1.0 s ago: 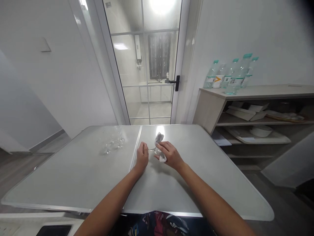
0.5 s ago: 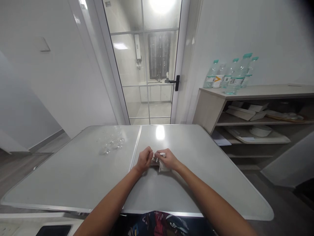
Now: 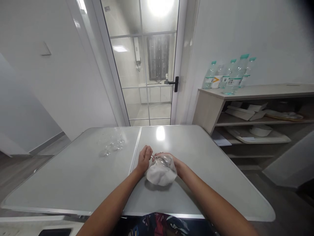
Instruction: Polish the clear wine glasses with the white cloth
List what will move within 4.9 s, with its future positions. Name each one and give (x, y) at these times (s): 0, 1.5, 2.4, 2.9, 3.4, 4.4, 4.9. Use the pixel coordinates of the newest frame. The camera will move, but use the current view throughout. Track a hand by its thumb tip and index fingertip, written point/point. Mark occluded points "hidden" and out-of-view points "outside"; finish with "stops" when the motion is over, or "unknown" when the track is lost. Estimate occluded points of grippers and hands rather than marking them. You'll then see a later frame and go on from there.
white cloth: (161, 174) (156, 155) (155, 162) (156, 152) (161, 155) (165, 174) (165, 175)
clear wine glass: (160, 161) (152, 147) (152, 149) (147, 146) (154, 151) (151, 148) (154, 149)
left hand: (150, 148)/(150, 155) (151, 147)/(150, 140) (149, 148)/(149, 140) (147, 146)/(142, 139) (159, 157)/(152, 145) (155, 149)/(149, 139) (157, 151)/(151, 140)
right hand: (155, 154)/(155, 160) (160, 148)/(158, 151) (157, 150)/(158, 151) (161, 146)/(161, 145) (161, 150)/(163, 146) (159, 164)/(150, 159) (159, 165)/(153, 161)

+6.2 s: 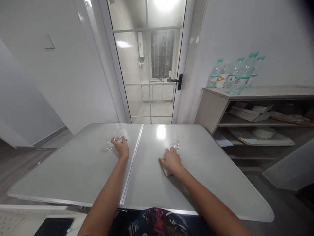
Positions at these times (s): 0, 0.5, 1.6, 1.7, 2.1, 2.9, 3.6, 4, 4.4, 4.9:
white cloth: (166, 171) (169, 172) (159, 155) (157, 162) (163, 149) (160, 150) (160, 152) (160, 149) (160, 147) (161, 144)
clear wine glass: (118, 139) (133, 137) (142, 138) (143, 138) (144, 140) (153, 153) (157, 151) (156, 149) (156, 146) (156, 144)
left hand: (123, 136)/(116, 136) (133, 135)/(132, 132) (146, 140)/(142, 135) (146, 140)/(141, 135) (149, 142)/(144, 136) (155, 158)/(157, 152) (155, 156)/(156, 146) (155, 155)/(154, 145) (149, 146)/(151, 142) (148, 141)/(146, 145)
right hand: (162, 157)/(166, 154) (164, 162)/(161, 157) (164, 151)/(164, 149) (161, 159)/(162, 157) (167, 146)/(166, 146) (166, 162)/(153, 149) (163, 158)/(157, 139) (161, 154)/(153, 143) (159, 151)/(158, 138) (161, 148)/(161, 137)

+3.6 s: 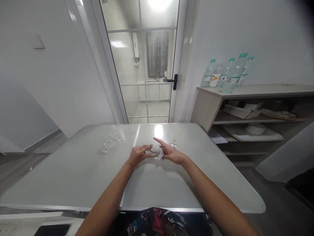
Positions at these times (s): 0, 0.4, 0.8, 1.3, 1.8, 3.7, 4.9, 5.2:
white cloth: (157, 152) (157, 149) (157, 146) (158, 144) (157, 146) (157, 145) (160, 141) (163, 136)
clear wine glass: (154, 151) (153, 150) (153, 147) (153, 145) (153, 146) (153, 144) (156, 143) (156, 144)
left hand: (152, 156)/(153, 146) (152, 155)/(151, 145) (146, 146)/(148, 142) (145, 142)/(143, 146) (144, 141)/(144, 147) unknown
right hand: (161, 158)/(154, 139) (159, 154)/(150, 143) (156, 151)/(155, 138) (158, 147)/(158, 137) (157, 149)/(157, 138) (157, 150)/(157, 140) (161, 146)/(163, 137) (163, 143)/(163, 136)

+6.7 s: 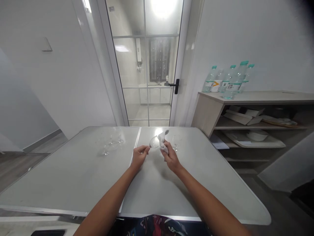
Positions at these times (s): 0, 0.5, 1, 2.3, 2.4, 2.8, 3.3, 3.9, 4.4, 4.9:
white cloth: (163, 141) (159, 156) (163, 151) (164, 150) (164, 149) (159, 156) (154, 156) (153, 164) (152, 161) (155, 152)
clear wine glass: (155, 143) (155, 155) (158, 147) (159, 150) (158, 148) (156, 147) (156, 145) (151, 149) (150, 150) (147, 148)
left hand: (149, 148)/(150, 151) (153, 157)/(154, 159) (151, 149)/(151, 151) (153, 153)/(153, 153) (153, 151)/(153, 151) (154, 151)/(153, 148) (153, 151)/(152, 146) (151, 150)/(151, 143) (149, 149)/(149, 142) (150, 151)/(146, 142)
right hand: (162, 150)/(160, 147) (159, 158)/(153, 153) (167, 142)/(159, 144) (169, 142)/(165, 144) (169, 142)/(163, 142) (163, 146)/(156, 148) (157, 152)/(153, 148) (153, 156)/(151, 156) (153, 156)/(152, 154) (155, 156)/(153, 151)

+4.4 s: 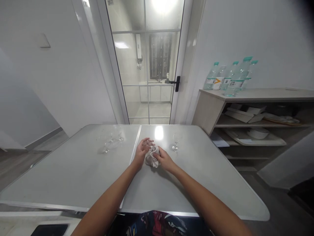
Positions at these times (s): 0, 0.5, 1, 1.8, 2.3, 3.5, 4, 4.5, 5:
white cloth: (153, 159) (155, 150) (157, 151) (159, 156) (159, 156) (159, 161) (157, 174) (157, 175) (157, 177)
clear wine glass: (151, 147) (147, 145) (145, 144) (152, 150) (150, 148) (145, 143) (148, 144) (150, 145) (151, 145)
left hand: (149, 147)/(149, 140) (150, 148)/(146, 139) (149, 149)/(142, 139) (157, 157)/(151, 143) (155, 154)/(148, 141) (151, 148)/(144, 137) (153, 148)/(147, 137) (153, 148)/(145, 138) (154, 149)/(147, 140)
right hand: (153, 153)/(152, 151) (155, 154)/(153, 149) (160, 146)/(158, 145) (159, 153)/(158, 151) (158, 153)/(157, 149) (159, 151)/(161, 156) (156, 167)/(151, 163) (154, 169)/(148, 163) (153, 169)/(148, 163)

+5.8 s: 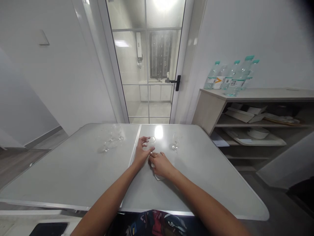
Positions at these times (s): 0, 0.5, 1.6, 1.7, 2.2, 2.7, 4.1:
white cloth: (157, 176) (159, 176) (159, 176) (159, 176) (160, 176) (163, 178) (165, 173)
clear wine glass: (152, 144) (154, 143) (155, 143) (155, 143) (158, 143) (175, 150) (177, 147)
right hand: (153, 167)/(150, 163) (154, 165)/(152, 161) (154, 165)/(153, 161) (154, 165)/(153, 161) (156, 165)/(154, 161) (167, 168)/(164, 165) (171, 162)/(168, 162)

